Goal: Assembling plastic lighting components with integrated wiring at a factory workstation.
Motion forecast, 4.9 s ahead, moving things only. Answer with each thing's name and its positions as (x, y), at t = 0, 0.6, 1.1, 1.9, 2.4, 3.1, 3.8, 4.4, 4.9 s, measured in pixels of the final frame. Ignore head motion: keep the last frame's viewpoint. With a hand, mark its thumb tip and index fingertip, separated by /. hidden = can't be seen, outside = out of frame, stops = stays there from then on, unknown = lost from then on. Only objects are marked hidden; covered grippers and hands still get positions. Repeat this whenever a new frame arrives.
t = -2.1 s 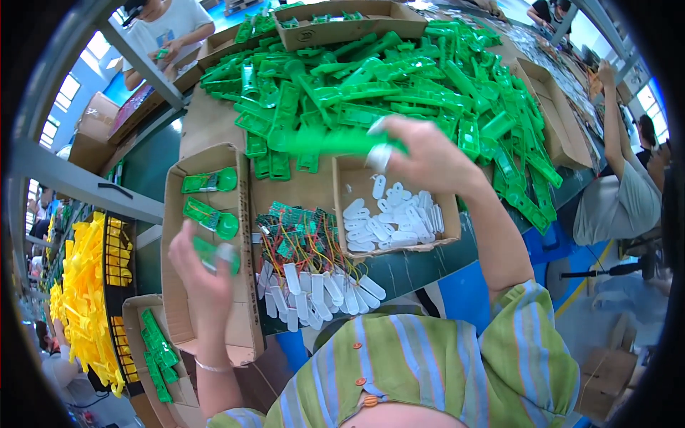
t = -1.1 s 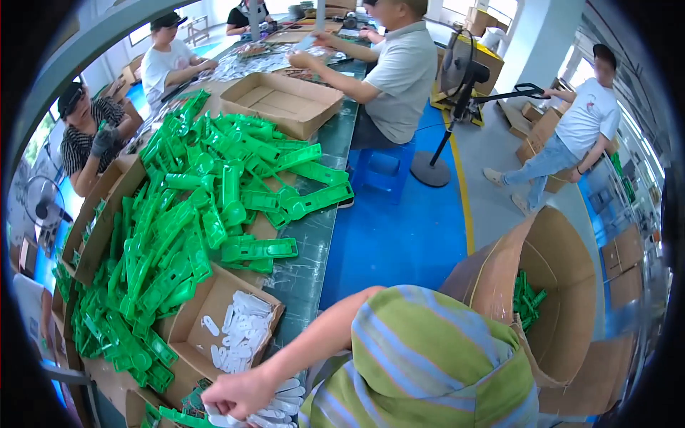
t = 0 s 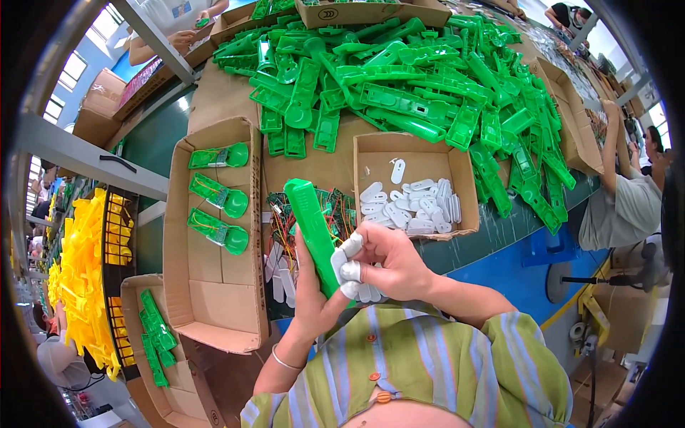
green plastic housing: (318, 238) (276, 226) (249, 232) (270, 219) (279, 218) (286, 218) (306, 225) (274, 215) (276, 220)
small white plastic cover: (345, 263) (286, 235) (272, 257) (269, 257) (280, 254) (289, 255) (296, 281) (280, 266) (290, 273)
circuit board with wired white LED: hidden hidden (319, 232) (295, 259) (293, 260) (301, 260) (316, 274) (300, 252) (309, 276)
left hand: (354, 282)/(298, 225) (294, 245)/(284, 220) (283, 268)/(268, 215) (269, 270)/(285, 229) (275, 272)/(286, 233) (287, 271)/(299, 234) (319, 276)/(312, 249) (294, 265)/(272, 222) (323, 267)/(295, 234)
right hand: (347, 268)/(348, 257) (343, 188)/(337, 179) (333, 225)/(326, 210) (319, 255)/(312, 246) (322, 265)/(308, 249) (331, 277)/(321, 257) (338, 274)/(332, 235) (377, 193)/(369, 182) (321, 279)/(323, 252)

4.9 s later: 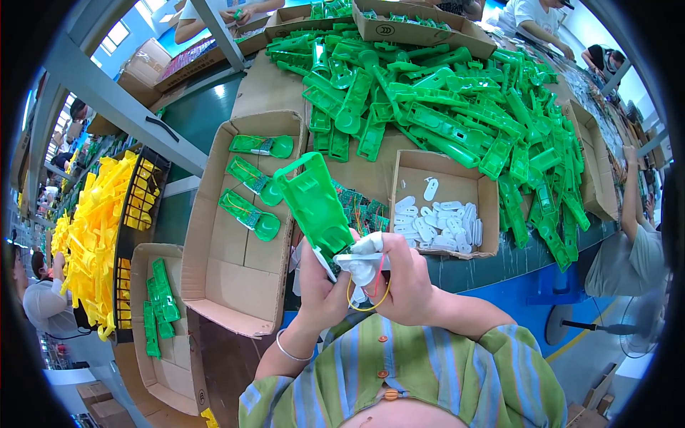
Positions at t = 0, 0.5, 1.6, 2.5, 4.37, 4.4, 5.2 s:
green plastic housing: (319, 212) (353, 239) (359, 251) (244, 246) (247, 230) stops
green plastic housing: (441, 126) (441, 126) (441, 126) (438, 98) (331, 228) (331, 229) (301, 241)
small white plastic cover: (323, 264) (342, 282) hidden hidden (356, 246) (357, 246) (314, 261)
circuit board with wired white LED: (342, 269) (357, 270) (357, 293) (244, 250) (251, 232) stops
left hand: (355, 263)/(334, 228) (357, 285)/(338, 232) (356, 301)/(351, 254) (259, 273)/(251, 265) (355, 273)/(309, 215) (354, 275)/(310, 216) (323, 275)/(311, 238)
right hand: (354, 272)/(363, 247) (366, 239)/(366, 210) (376, 234)/(365, 201) (454, 121)/(462, 92) (363, 256)/(366, 248) (363, 256)/(366, 249) (376, 184)/(373, 186)

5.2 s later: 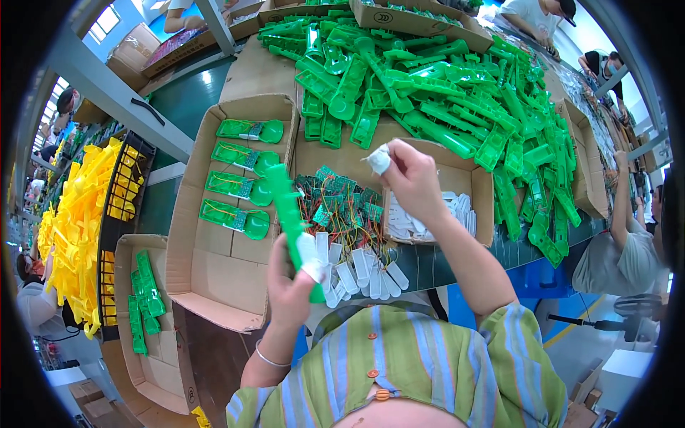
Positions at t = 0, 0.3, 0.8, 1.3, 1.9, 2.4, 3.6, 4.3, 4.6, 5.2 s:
green plastic housing: (293, 229) (295, 220) (256, 197) (284, 198) (298, 192) (301, 191) (300, 209) (303, 202) (295, 200) (318, 211)
small white plastic cover: (307, 250) (308, 233) (303, 226) (328, 206) (294, 232) (293, 234) (298, 258) (298, 249) (305, 258) (316, 262)
circuit board with wired white LED: hidden (340, 186) (323, 215) (340, 220) (298, 237) (311, 239) (330, 260) (318, 253) (322, 260) (338, 262)
left hand: (317, 265)/(304, 226) (310, 244)/(307, 217) (310, 237)/(293, 189) (331, 225)/(297, 184) (286, 238)/(308, 204) (289, 245)/(307, 215) (335, 262)/(328, 225) (332, 255)/(320, 219) (334, 259)/(314, 227) (340, 265)/(311, 214)
right hand: (372, 172)/(369, 173) (358, 174)/(353, 167) (355, 199)/(342, 189) (355, 195)/(352, 185) (328, 229)/(326, 218) (334, 248)/(323, 233) (364, 282)/(337, 238) (378, 208)/(379, 183) (335, 266)/(342, 237) (362, 240)/(355, 213)

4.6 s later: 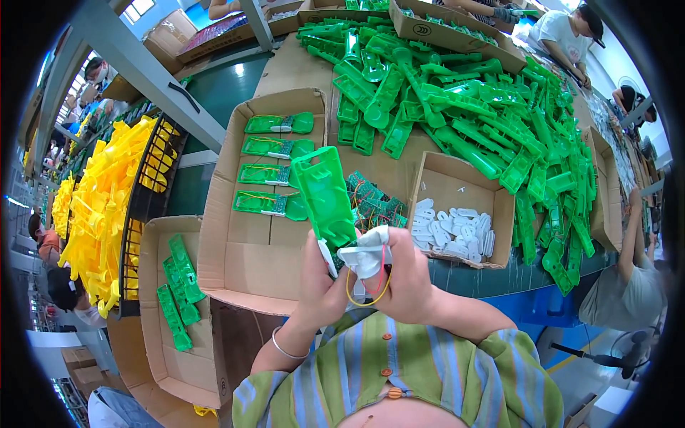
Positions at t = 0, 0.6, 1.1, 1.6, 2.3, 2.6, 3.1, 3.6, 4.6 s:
green plastic housing: (327, 203) (347, 215) (387, 247) (383, 239) (275, 232) stops
green plastic housing: hidden hidden hidden (470, 98) (470, 98) (448, 97) (398, 215) (404, 253) (388, 277)
circuit board with wired white LED: (348, 262) (362, 266) (373, 285) (374, 280) (276, 244) (285, 234) stops
left hand: (354, 262)/(339, 229) (359, 268)/(337, 216) (376, 301)/(371, 235) (361, 294)/(363, 243) (286, 259)/(276, 233) (257, 252)/(257, 239) (360, 239)/(339, 204) (379, 254)/(362, 213) (364, 252)/(363, 246)
right hand: (356, 268)/(366, 241) (385, 246)/(381, 221) (396, 203)/(394, 178) (382, 221)/(376, 185) (411, 131)/(415, 104) (460, 111)/(454, 96) (439, 225)/(425, 205) (428, 254)/(420, 228) (408, 334)/(404, 299)

